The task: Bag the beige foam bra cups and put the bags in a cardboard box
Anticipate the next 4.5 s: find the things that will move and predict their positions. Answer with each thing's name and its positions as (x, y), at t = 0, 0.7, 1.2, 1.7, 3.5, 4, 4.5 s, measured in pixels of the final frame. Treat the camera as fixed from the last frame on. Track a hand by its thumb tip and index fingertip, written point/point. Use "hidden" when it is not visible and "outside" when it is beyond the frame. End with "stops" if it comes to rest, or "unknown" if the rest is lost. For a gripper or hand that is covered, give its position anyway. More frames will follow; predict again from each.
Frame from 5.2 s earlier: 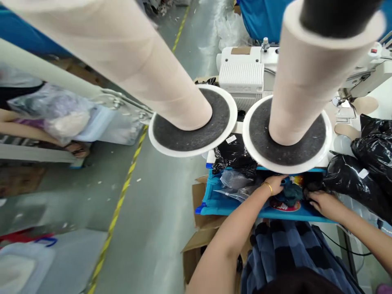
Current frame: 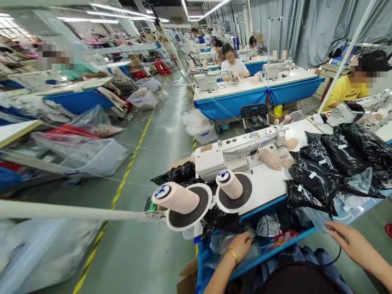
black plastic bag with white label: (308, 196) (307, 195) (293, 214) (275, 228) (281, 208) hidden hidden
black plastic bag with white label: (314, 175) (314, 175) (314, 175) (314, 175) (321, 173) (267, 229) (270, 228)
black plastic bag with white label: (320, 155) (320, 155) (320, 155) (320, 155) (330, 163) (283, 213) (282, 219)
left hand: (259, 237)/(255, 240) (292, 191)/(290, 197) (277, 217)/(274, 223) (261, 221)/(258, 221) unknown
right hand: (329, 230)/(322, 223) (323, 181)/(322, 169) unknown

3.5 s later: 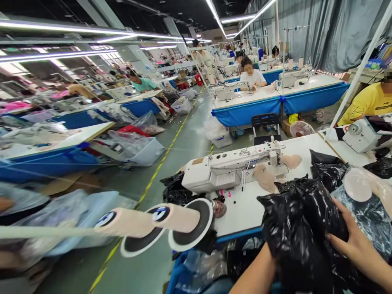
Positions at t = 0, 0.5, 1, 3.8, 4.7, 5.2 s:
black plastic bag with white label: (289, 237) (226, 281) stops
black plastic bag with white label: (322, 212) (259, 257) (260, 262) hidden hidden hidden
clear zip bag of beige bra cups: (366, 208) (366, 208) (366, 208) outside (245, 277) (247, 277)
right hand: (326, 230)/(330, 200) (263, 276)/(267, 241) (271, 279)/(267, 246) outside/(255, 277) outside/(241, 273) (265, 282)/(269, 247)

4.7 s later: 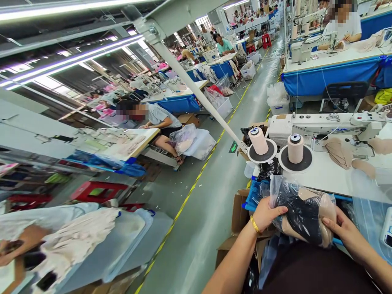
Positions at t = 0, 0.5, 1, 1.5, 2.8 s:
clear zip bag of beige bra cups: (303, 212) (309, 213) (315, 212) (335, 220) (319, 214)
small crumpled black plastic bag: (300, 212) (320, 218) hidden hidden hidden
left hand: (289, 209)/(287, 204) (310, 202)/(309, 207) (307, 210)/(305, 209) (338, 224)/(341, 226) (319, 221)/(318, 218)
right hand: (324, 216)/(317, 205) (344, 220)/(342, 202) (359, 216)/(356, 212) (356, 229)/(352, 226) (334, 229)/(329, 217)

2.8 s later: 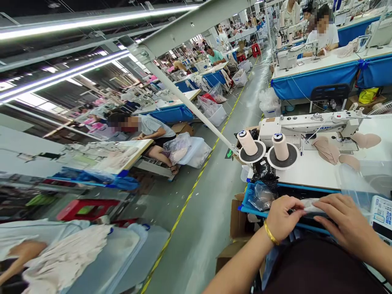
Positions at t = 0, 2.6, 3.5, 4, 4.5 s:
clear zip bag of beige bra cups: (311, 209) (323, 225) (325, 230) (318, 212) (316, 212)
small crumpled black plastic bag: hidden (324, 232) (333, 236) (339, 239) (345, 235)
left hand: (306, 212)/(305, 209) (306, 205)/(306, 201) (301, 209)/(303, 204) (334, 237)/(336, 223) (335, 251)/(339, 231)
right hand: (317, 217)/(313, 207) (333, 240)/(324, 208) unknown

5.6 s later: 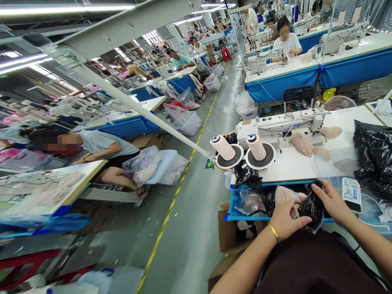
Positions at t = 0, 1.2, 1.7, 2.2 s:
clear zip bag of beige bra cups: (289, 199) (291, 192) stops
small crumpled black plastic bag: (312, 208) (333, 213) (335, 218) (317, 212)
left hand: (314, 224)/(302, 206) (323, 227)/(328, 214) (329, 222)/(332, 212) (320, 200)/(309, 202)
right hand: (312, 184)/(313, 189) (324, 192)/(318, 195) (322, 191)/(318, 197) (319, 196)/(315, 198)

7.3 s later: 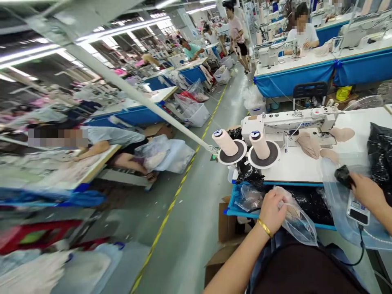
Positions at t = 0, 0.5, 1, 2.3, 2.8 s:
clear zip bag of beige bra cups: (294, 216) (291, 209) (274, 198) (237, 202) hidden
left hand: (284, 206)/(287, 206) (284, 195)/(286, 197) (294, 207)/(292, 211) (208, 195)/(212, 194) unknown

